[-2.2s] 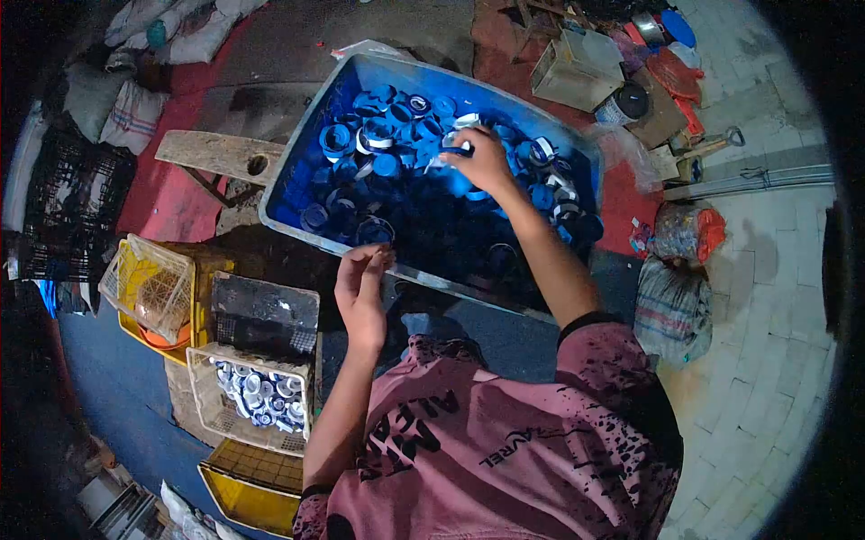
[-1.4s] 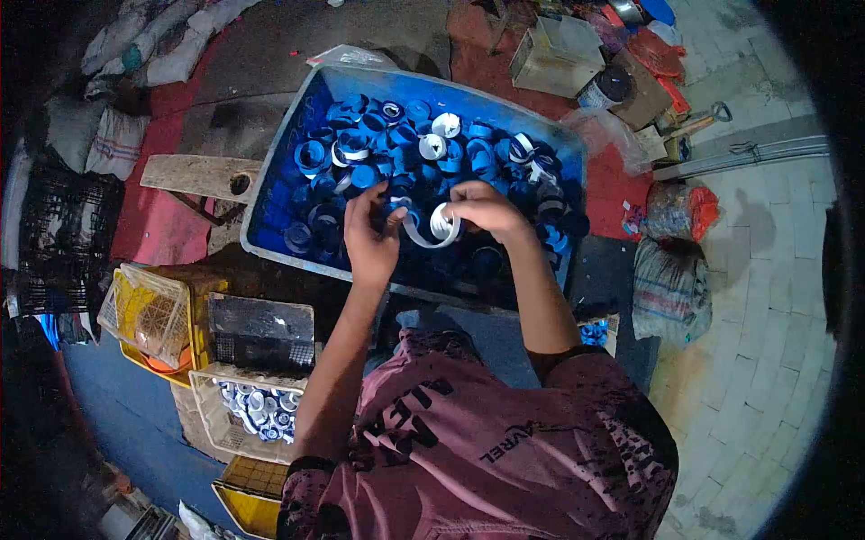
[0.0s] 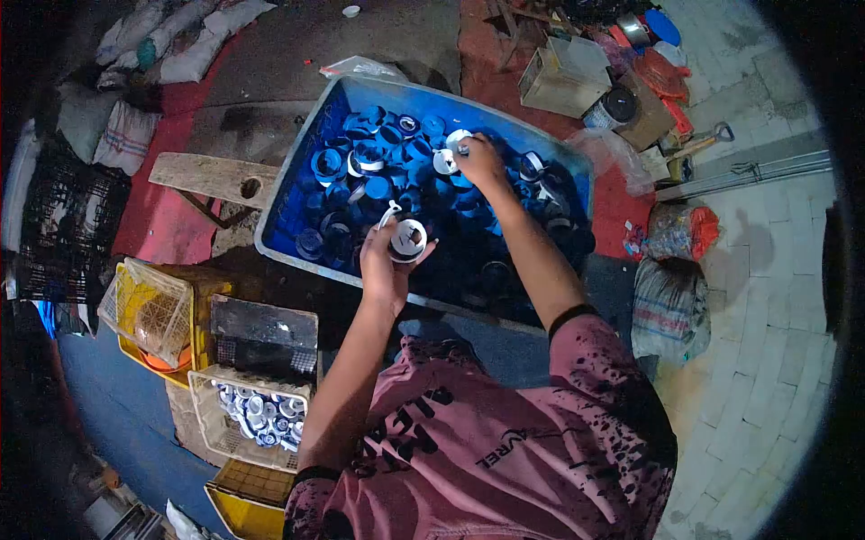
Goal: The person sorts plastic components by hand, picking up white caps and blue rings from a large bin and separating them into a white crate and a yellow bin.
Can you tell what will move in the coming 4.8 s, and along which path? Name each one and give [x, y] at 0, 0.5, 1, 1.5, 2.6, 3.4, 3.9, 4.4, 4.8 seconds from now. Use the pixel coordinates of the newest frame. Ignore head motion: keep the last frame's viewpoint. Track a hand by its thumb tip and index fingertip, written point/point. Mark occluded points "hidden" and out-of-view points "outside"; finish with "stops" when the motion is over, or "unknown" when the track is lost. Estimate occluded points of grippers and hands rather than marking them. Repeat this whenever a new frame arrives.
white cap with a loose tear strip: [407, 238] [392, 250] [350, 247] [238, 383] hidden hidden hidden hidden hidden
pair of white caps with blue bands: [453, 150] [453, 152] [384, 246] [250, 390] hidden hidden hidden hidden hidden
left hand: [391, 223]/[401, 217] [368, 234]/[385, 223] [315, 252]/[339, 227] [226, 395]/[224, 368] [229, 455]/[237, 434] [329, 313]/[359, 295] [345, 296]/[372, 272] [362, 291]/[383, 271] [365, 285]/[382, 271]
right hand: [453, 153]/[459, 142] [447, 159]/[456, 146] [399, 251]/[393, 235] [263, 397]/[248, 372] [253, 439]/[254, 434] [435, 245]/[444, 216] [424, 224]/[409, 191] [424, 229]/[400, 210] [409, 221]/[400, 204]

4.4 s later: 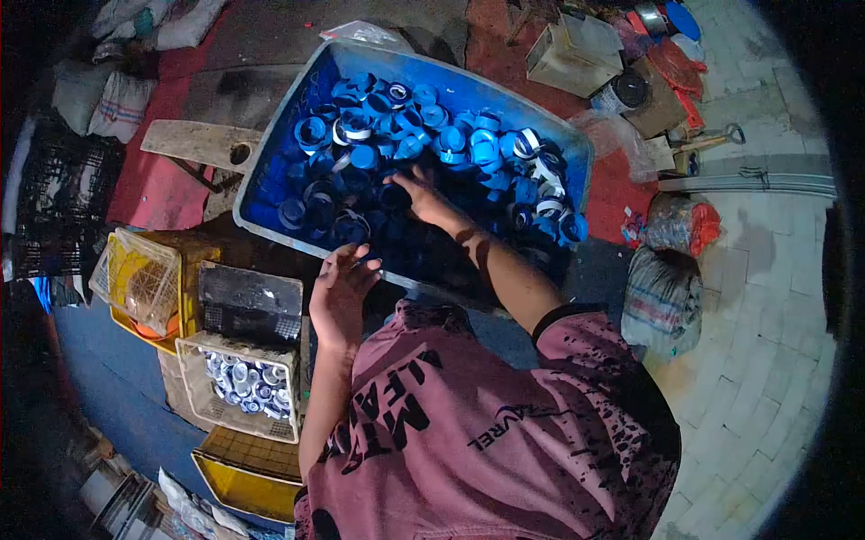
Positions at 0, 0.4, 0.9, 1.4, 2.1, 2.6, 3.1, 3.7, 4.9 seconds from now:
handful of blue rings: hidden [401, 184] [405, 192] [411, 177] [401, 196] [419, 193] [386, 213] [228, 430] hidden
left hand: [329, 267]/[353, 246] [334, 261]/[354, 247] [335, 253]/[351, 243] [357, 180]/[375, 168] [339, 194]/[377, 164] [351, 193]/[394, 163] [323, 227]/[359, 184] [219, 448]/[214, 420] outside/[291, 529]
right hand: [409, 201]/[384, 180] [395, 192]/[387, 174] [415, 205]/[402, 177] [400, 185]/[416, 146] [381, 208]/[403, 159] [394, 216]/[423, 160] [412, 227]/[394, 176] [233, 439]/[216, 400] [261, 539]/[265, 527]

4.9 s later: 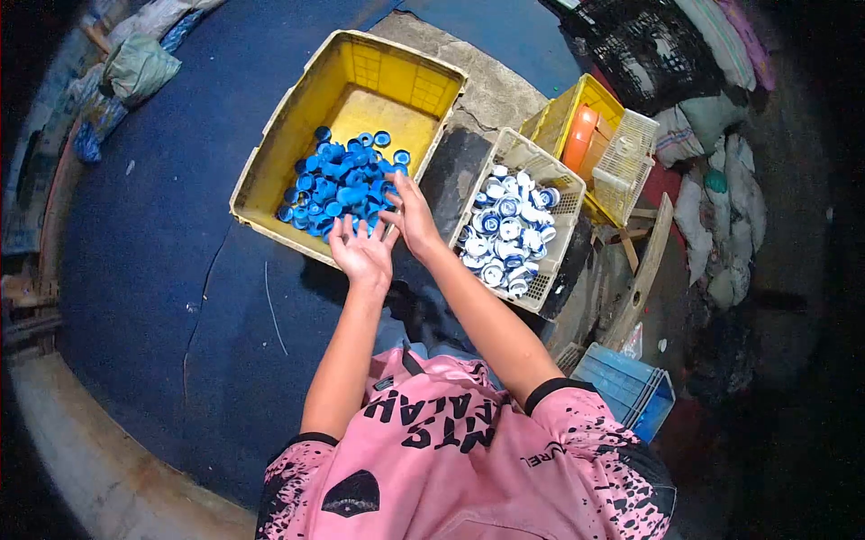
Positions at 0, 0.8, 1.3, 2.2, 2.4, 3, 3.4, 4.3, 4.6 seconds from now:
handful of blue rings: hidden hidden hidden hidden [608, 433] [618, 444] [636, 450] [650, 445] [650, 444]
left hand: [335, 219]/[351, 212] [606, 327]/[607, 335] [645, 414]/[637, 419] [654, 427]/[645, 431] [651, 427]/[642, 430] [650, 429]/[643, 432] [649, 439]/[642, 434] [660, 439]/[657, 441] [661, 436]/[660, 439]
right hand: [401, 174]/[387, 175] [636, 418]/[637, 413] [615, 438]/[621, 442] [606, 427]/[615, 426] [609, 430]/[615, 429] [619, 441]/[623, 443] [637, 450]/[640, 449] [648, 447]/[650, 447] [649, 447]/[649, 447]

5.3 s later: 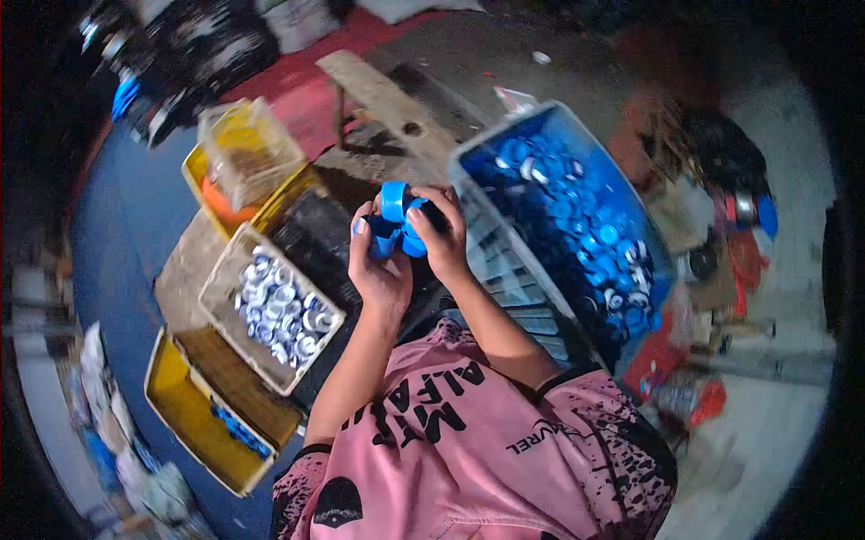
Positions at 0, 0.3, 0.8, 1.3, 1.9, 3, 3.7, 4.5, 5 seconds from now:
handful of blue rings: [395, 223] [218, 338] [194, 451] hidden hidden hidden hidden hidden hidden
white caps with blue bands: [534, 169] hidden hidden hidden hidden [499, 159] [508, 158] [494, 149] [472, 149]
left hand: [357, 226]/[372, 204] [198, 353]/[200, 330] [190, 470]/[190, 452] [203, 490]/[221, 469] [250, 369]/[269, 353] [447, 217]/[461, 217] [468, 167]/[472, 165] [458, 143]/[482, 152] [446, 140]/[462, 148]
right hand: [408, 214]/[413, 195] [220, 331]/[219, 310] [183, 442]/[184, 437] [186, 444]/[199, 430] [286, 338]/[287, 335] [491, 180]/[496, 161] [499, 169]/[501, 163] [489, 177]/[486, 163] [501, 162]/[504, 155]

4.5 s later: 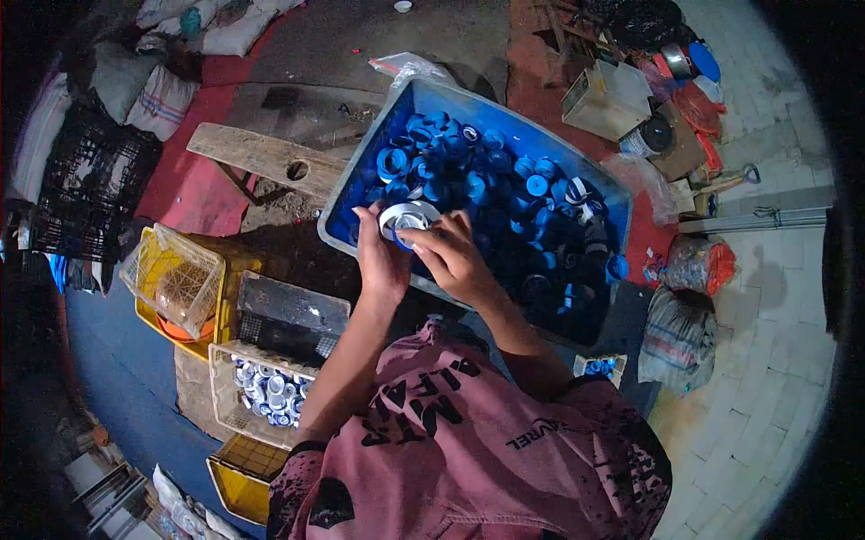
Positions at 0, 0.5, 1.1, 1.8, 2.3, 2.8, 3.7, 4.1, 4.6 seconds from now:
white caps with blue bands: [407, 223] [380, 231] [371, 240] [372, 246] [381, 239] [380, 260] [276, 448] [244, 451] [243, 456]
white cap: hidden hidden hidden hidden [460, 181] [433, 244] [272, 435] [242, 445] hidden
left hand: [355, 210]/[394, 202] [337, 213]/[365, 201] [331, 229]/[359, 205] [331, 235]/[360, 211] [342, 227]/[371, 205] [335, 253]/[369, 230] [269, 454]/[256, 438] [236, 456]/[233, 451] [233, 461]/[231, 446]
right hand: [418, 250]/[404, 235] [426, 207]/[426, 195] [420, 191]/[410, 179] [435, 190]/[427, 178] [463, 179]/[467, 177] [435, 249]/[433, 227] [271, 440]/[264, 421] [232, 445]/[229, 432] [236, 437]/[237, 421]

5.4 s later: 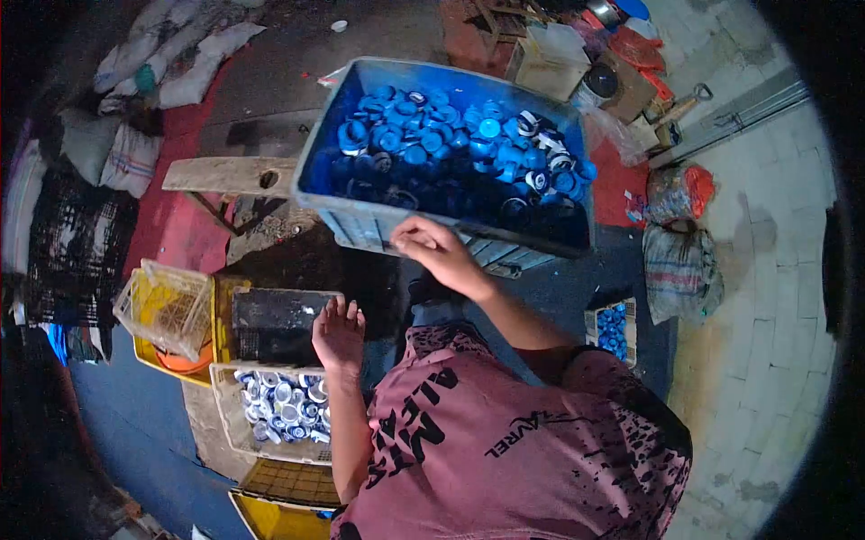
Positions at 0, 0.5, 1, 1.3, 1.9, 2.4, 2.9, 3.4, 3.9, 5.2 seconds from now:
handful of blue rings: hidden hidden hidden [427, 161] [451, 150] [450, 153] [383, 183] [283, 343] [282, 534] outside
left hand: [321, 312]/[333, 301] [366, 213]/[386, 200] [371, 213]/[390, 200] [369, 214]/[387, 201] [434, 173]/[415, 155] [452, 163]/[424, 145] [410, 184]/[357, 170] [296, 337]/[260, 351] [284, 530]/[283, 537] outside
right hand: [399, 244]/[394, 238] [435, 170]/[421, 140] [425, 169]/[398, 151] [427, 179]/[412, 156] [454, 148]/[451, 131] [455, 149]/[458, 135] [405, 169]/[400, 150] [279, 318]/[273, 307] [266, 534]/[264, 521] outside

